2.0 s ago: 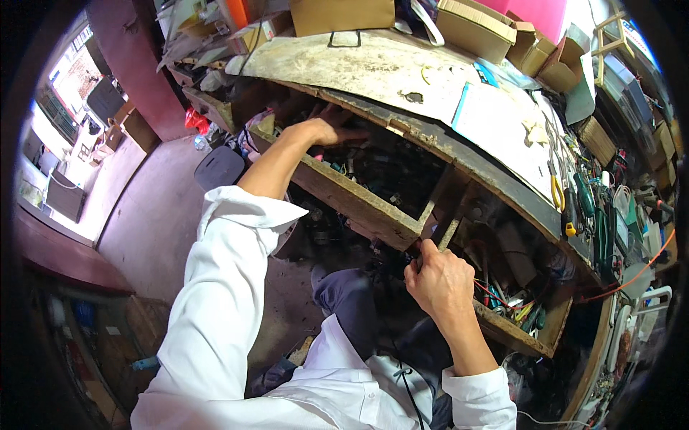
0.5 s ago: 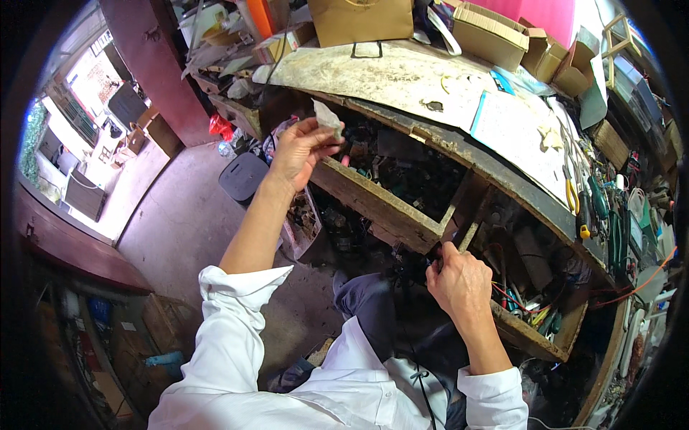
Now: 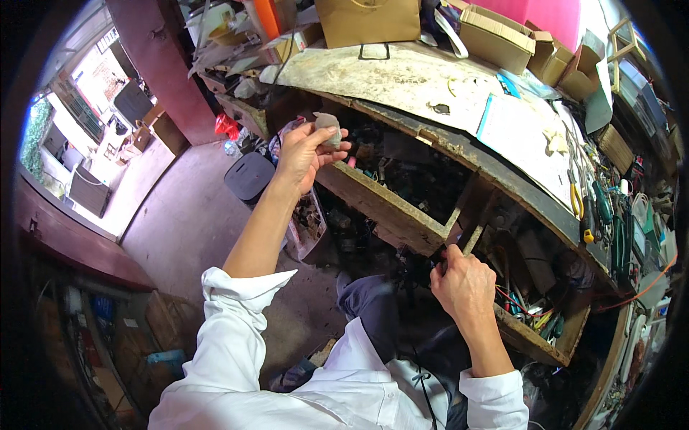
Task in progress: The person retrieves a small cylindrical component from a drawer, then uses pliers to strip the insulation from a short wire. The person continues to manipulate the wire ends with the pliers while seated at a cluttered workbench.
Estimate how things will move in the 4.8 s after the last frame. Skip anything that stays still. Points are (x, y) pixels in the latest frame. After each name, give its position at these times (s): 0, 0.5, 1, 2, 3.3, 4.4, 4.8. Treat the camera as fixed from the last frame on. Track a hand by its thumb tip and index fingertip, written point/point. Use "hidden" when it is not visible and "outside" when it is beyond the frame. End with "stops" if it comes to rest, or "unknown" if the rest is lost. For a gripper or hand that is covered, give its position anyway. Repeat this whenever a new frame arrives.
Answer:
small translucent plastic bag: (327, 129) (363, 139) (368, 145) hidden (349, 121) stops
left hand: (330, 127)/(334, 125) (368, 156)/(374, 142) (372, 160)/(377, 149) (340, 123)/(329, 124) (318, 155)/(317, 158) (296, 132)/(286, 137) (306, 130)/(307, 123)

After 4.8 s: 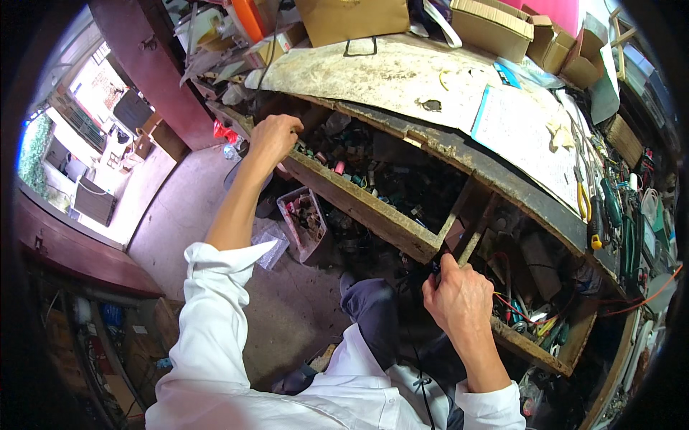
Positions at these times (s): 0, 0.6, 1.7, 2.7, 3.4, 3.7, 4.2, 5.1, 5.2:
left hand: (295, 134)/(295, 127) (300, 124)/(299, 119) (248, 106)/(244, 108) (237, 103)/(227, 96) (320, 139)/(321, 133) (329, 155)/(329, 142) (327, 150)/(323, 136) (321, 134)/(320, 122) (322, 135)/(320, 125)

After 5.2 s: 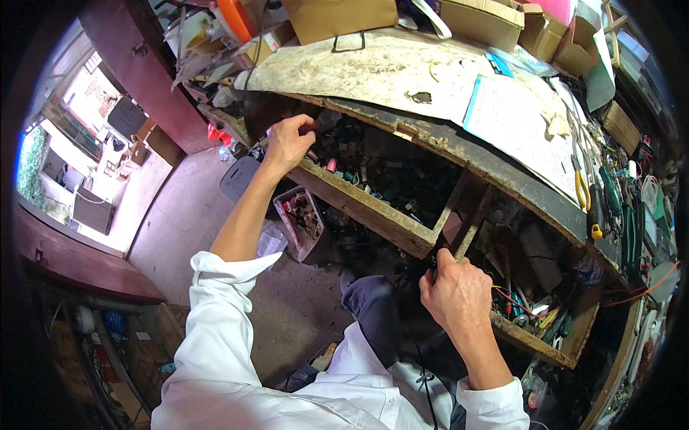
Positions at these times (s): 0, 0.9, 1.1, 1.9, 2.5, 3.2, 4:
small tan cylindrical component: hidden (350, 155) (357, 161) (396, 187) (498, 238) (491, 233) (500, 237)
left hand: (313, 133)/(311, 123) (344, 162)/(349, 150) (352, 170)/(356, 153) (388, 195)/(396, 180) (497, 240)/(501, 226) (491, 239)/(494, 224) (499, 246)/(500, 226)
right hand: (433, 272)/(448, 271) (434, 273)/(448, 271) (432, 273)/(447, 269) (430, 273)/(445, 269) (455, 311)/(467, 299) (521, 282)/(525, 278) (529, 271)/(541, 271)

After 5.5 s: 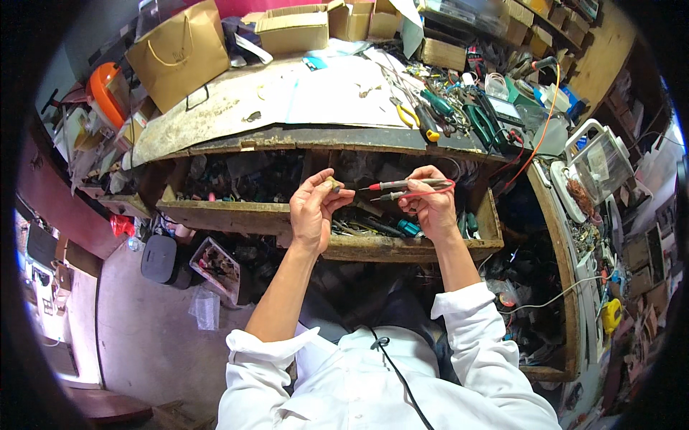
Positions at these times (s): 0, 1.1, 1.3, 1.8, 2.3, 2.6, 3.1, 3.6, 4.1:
small tan cylindrical component: (334, 185) (359, 200) (357, 193) (363, 199) stops
left hand: (327, 181)/(332, 171) (366, 205)/(358, 196) (361, 204)/(353, 195) (367, 204)/(359, 196) stops
right hand: (414, 178)/(412, 176) (410, 178)/(404, 178) (399, 187)/(396, 180) (414, 182)/(410, 182) (410, 179)/(406, 183) (408, 179)/(404, 185) (406, 180)/(400, 186) (405, 180)/(400, 185) (410, 181)/(405, 178)

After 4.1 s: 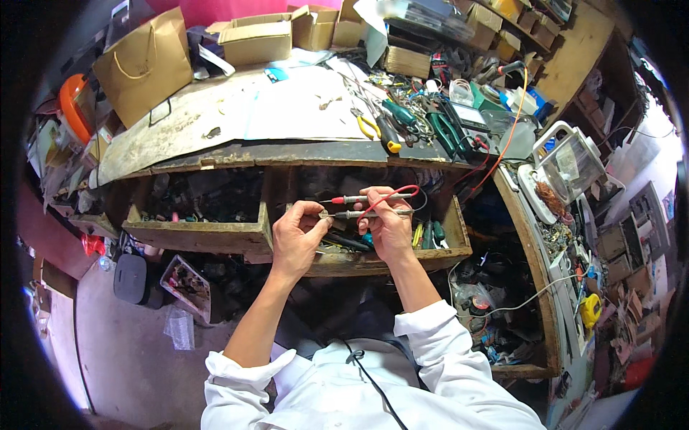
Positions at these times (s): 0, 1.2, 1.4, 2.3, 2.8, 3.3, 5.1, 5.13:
small tan cylindrical component: (323, 215) (319, 215) (319, 215) (278, 252) (292, 274) (304, 285) hidden hidden
red and black multimeter probes: (364, 206) (365, 208) (367, 209) (390, 227) (381, 236) stops
left hand: (329, 220)/(323, 211) (324, 220)/(318, 212) (323, 219)/(318, 212) (264, 259)/(273, 244) (278, 273)/(294, 267) (289, 280)/(306, 271) (336, 221)/(330, 223) (336, 221)/(330, 223)
right hand: (372, 194)/(367, 191) (365, 193)/(360, 201) (365, 194)/(360, 201) (408, 230)/(403, 214) (374, 258)/(373, 248) (309, 292)/(310, 279) (359, 108)/(362, 102) (358, 107)/(362, 101)

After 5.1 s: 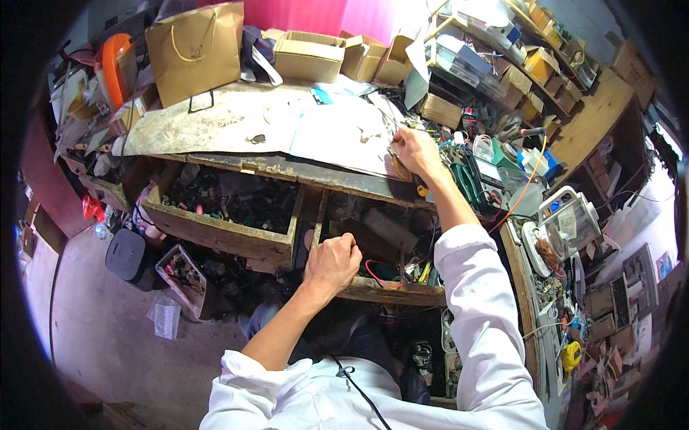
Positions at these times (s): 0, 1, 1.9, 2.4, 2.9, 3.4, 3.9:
small tan cylindrical component: hidden (355, 241) (351, 242) (350, 239) (343, 236) stops
red and black multimeter probes: (403, 269) hidden (454, 237) (439, 252) (431, 258) stops
yellow-handled pliers: (399, 166) (399, 166) (399, 166) (399, 166) (399, 166) (411, 146) (396, 248)
left hand: (356, 247)/(349, 248) (351, 246)/(350, 235) (353, 247)/(352, 236) (353, 248)/(349, 238) (346, 242)/(343, 233) stops
right hand: (392, 146)/(395, 141) (373, 259)/(394, 250) (462, 246)/(464, 248) (450, 232)/(455, 232) (403, 167)/(411, 169) (412, 144)/(416, 150) (415, 237)/(399, 241)

